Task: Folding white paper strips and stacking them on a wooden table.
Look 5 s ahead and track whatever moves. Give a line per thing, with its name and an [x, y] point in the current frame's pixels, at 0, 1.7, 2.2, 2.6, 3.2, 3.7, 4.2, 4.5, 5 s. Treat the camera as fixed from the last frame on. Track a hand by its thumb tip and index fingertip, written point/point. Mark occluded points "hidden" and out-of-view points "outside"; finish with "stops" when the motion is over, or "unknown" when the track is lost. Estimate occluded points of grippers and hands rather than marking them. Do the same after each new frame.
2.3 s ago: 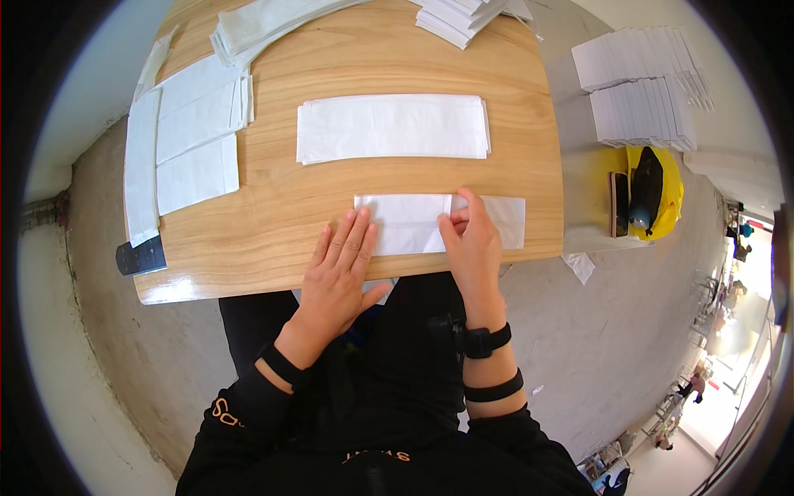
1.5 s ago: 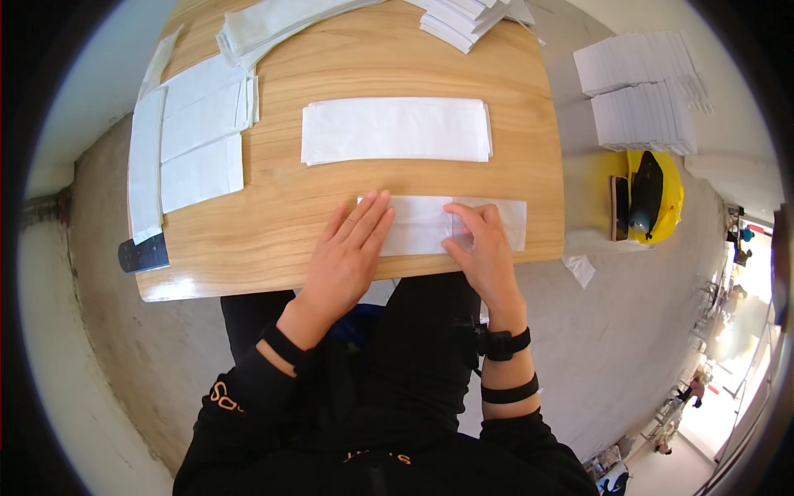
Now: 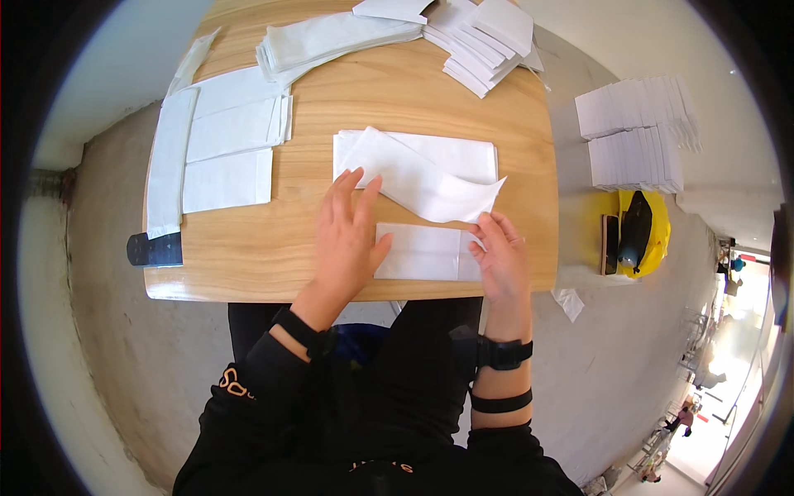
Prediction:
white paper strip: [422, 182] [331, 234] [358, 242] [360, 242] [378, 248] [376, 250] [376, 249] [354, 249] [337, 247]
left hand: [381, 230]/[378, 188] [365, 265]/[363, 260] [293, 244]/[299, 241] [286, 253]/[293, 249] [307, 261]/[313, 256] [307, 261]/[312, 256] [303, 261]/[309, 256] [233, 260]/[236, 253] [403, 297]/[397, 234]
right hand: [483, 218]/[476, 214] [392, 265]/[395, 256] [422, 264]/[423, 259] [435, 255]/[440, 252] [458, 264]/[471, 254] [444, 259]/[454, 239] [433, 262]/[441, 242] stops

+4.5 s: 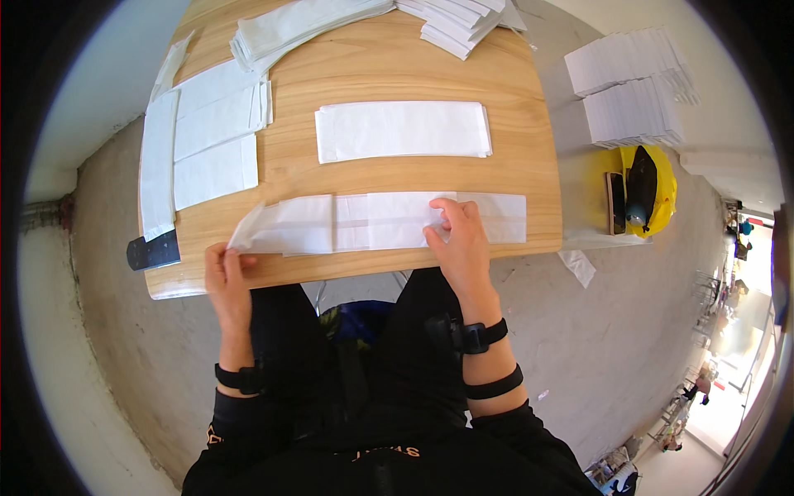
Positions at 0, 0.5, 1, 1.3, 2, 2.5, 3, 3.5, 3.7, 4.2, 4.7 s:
white paper strip: [496, 218] [496, 218] [496, 218] [494, 218] [433, 204] [429, 204] [418, 219] stops
white paper strip: [347, 223] [326, 222] stops
left hand: [230, 250]/[233, 243] [403, 268]/[388, 202] [407, 277]/[394, 206] [403, 274]/[393, 206] [404, 256]/[388, 205] [413, 265]/[396, 210] [404, 255]/[382, 221] [396, 265]/[379, 208] [420, 282]/[410, 211] [411, 280]/[403, 209] [398, 274]/[388, 212]
right hand: [429, 231]/[437, 206] [430, 230]/[437, 206] [502, 235]/[529, 218] [506, 230]/[521, 225] [416, 240]/[421, 230] [406, 239]/[410, 231] [462, 227]/[465, 212] [454, 230]/[456, 212] [454, 229]/[456, 210] [435, 195]/[452, 173] [401, 198]/[422, 165]

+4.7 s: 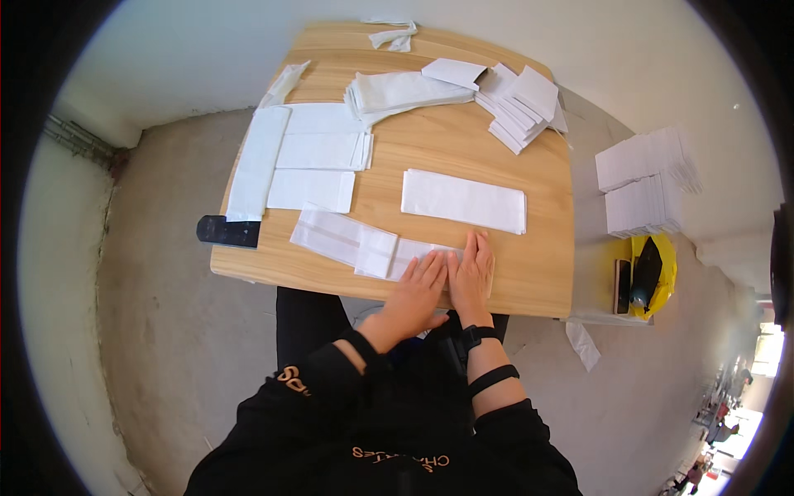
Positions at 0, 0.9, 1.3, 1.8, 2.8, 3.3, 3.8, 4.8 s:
white paper strip: [385, 253] [403, 256] [433, 255] [478, 273] [475, 274] [475, 272] [485, 272] [489, 272]
left hand: [437, 314]/[442, 262] [392, 253]/[383, 248] [441, 303]/[446, 265] [403, 280]/[406, 271] [409, 283]/[414, 276] [409, 283]/[413, 274] [386, 268]/[388, 263] [466, 299]/[464, 285]
right hand: [452, 254]/[473, 232] [440, 255]/[440, 244] [475, 265]/[473, 257] [540, 278]/[537, 270] [533, 283]/[543, 275] [488, 277]/[495, 259] [448, 279]/[447, 256] [474, 267]/[482, 258]

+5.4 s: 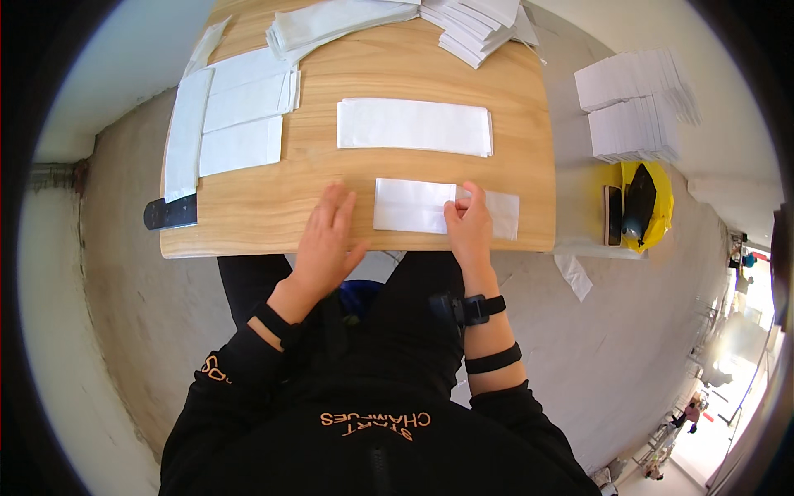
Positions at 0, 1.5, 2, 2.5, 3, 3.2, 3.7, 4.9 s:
white paper strip: [414, 125] [414, 125] [414, 126] [371, 146] [321, 167] [309, 171] [316, 172] [316, 179]
left hand: [361, 241]/[353, 193] [374, 204]/[370, 165] [358, 142]/[357, 139] [293, 184]/[293, 179] [253, 217]/[251, 213] [248, 218]/[245, 214] [269, 212]/[257, 188] [343, 194]/[340, 186]
right hand: [450, 204]/[465, 186] [451, 222]/[454, 194] [461, 227]/[469, 208] [435, 215]/[442, 194] [387, 168]/[386, 139] [366, 177]/[368, 141] [378, 168]/[373, 158] [373, 185]/[381, 167]

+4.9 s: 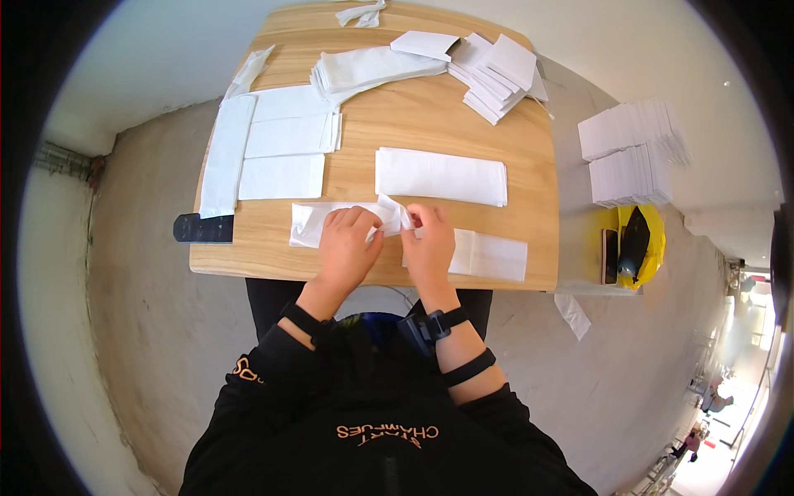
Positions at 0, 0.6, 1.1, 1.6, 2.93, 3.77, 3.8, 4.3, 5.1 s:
white paper strip: [471, 253] [471, 253] [471, 253] [471, 253] [471, 253] [506, 258] [507, 259] [462, 245] [444, 249]
white paper strip: [354, 216] [390, 242] [394, 242] [389, 242] [334, 237] stops
left hand: [378, 232]/[376, 224] [346, 244]/[339, 240] [352, 249]/[344, 247] [341, 243]/[336, 242] [417, 292]/[420, 235] [406, 283]/[418, 235] [408, 284]/[418, 235] [424, 263]/[422, 227] [421, 251]/[411, 233]
right hand: [403, 227]/[411, 211] [461, 258]/[466, 257] [465, 259]/[477, 251] [439, 254]/[446, 237] [451, 259]/[461, 241] [515, 261]/[515, 261] [513, 262]/[515, 260] [432, 257]/[440, 250] [469, 257]/[473, 240]

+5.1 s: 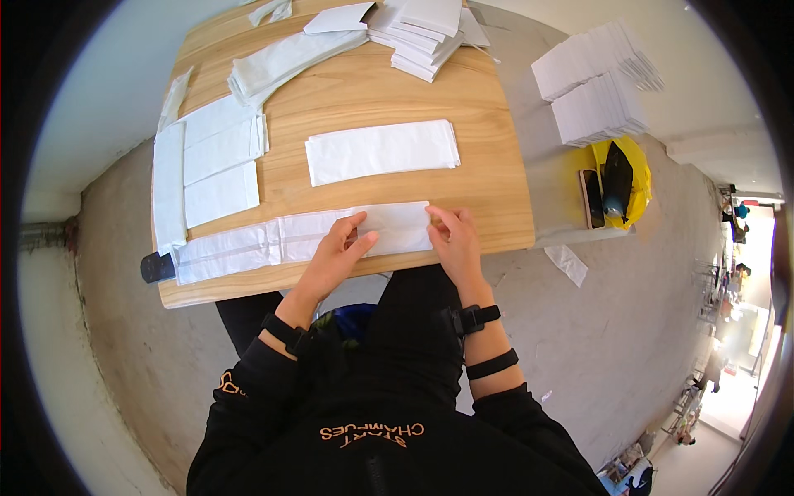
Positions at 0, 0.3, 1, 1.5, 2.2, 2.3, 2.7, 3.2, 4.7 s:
white paper strip: [295, 238] [295, 238] [295, 238] [295, 238] [295, 238] [294, 233] [290, 233] [340, 224] [411, 225]
left hand: [373, 236]/[364, 218] [367, 243]/[354, 215] [395, 274]/[388, 216] [380, 258]/[387, 217] [190, 272]/[173, 273] [187, 275]/[173, 278] [179, 272]/[176, 272] [353, 277]/[347, 269] [340, 254]/[340, 247]
right hand: [431, 229]/[431, 211] [429, 232]/[429, 210] [432, 232]/[433, 209] [390, 219]/[407, 190] [389, 217]/[410, 187] [389, 217]/[411, 187] [384, 213]/[406, 186] [350, 234]/[346, 223] [487, 209]/[496, 197]

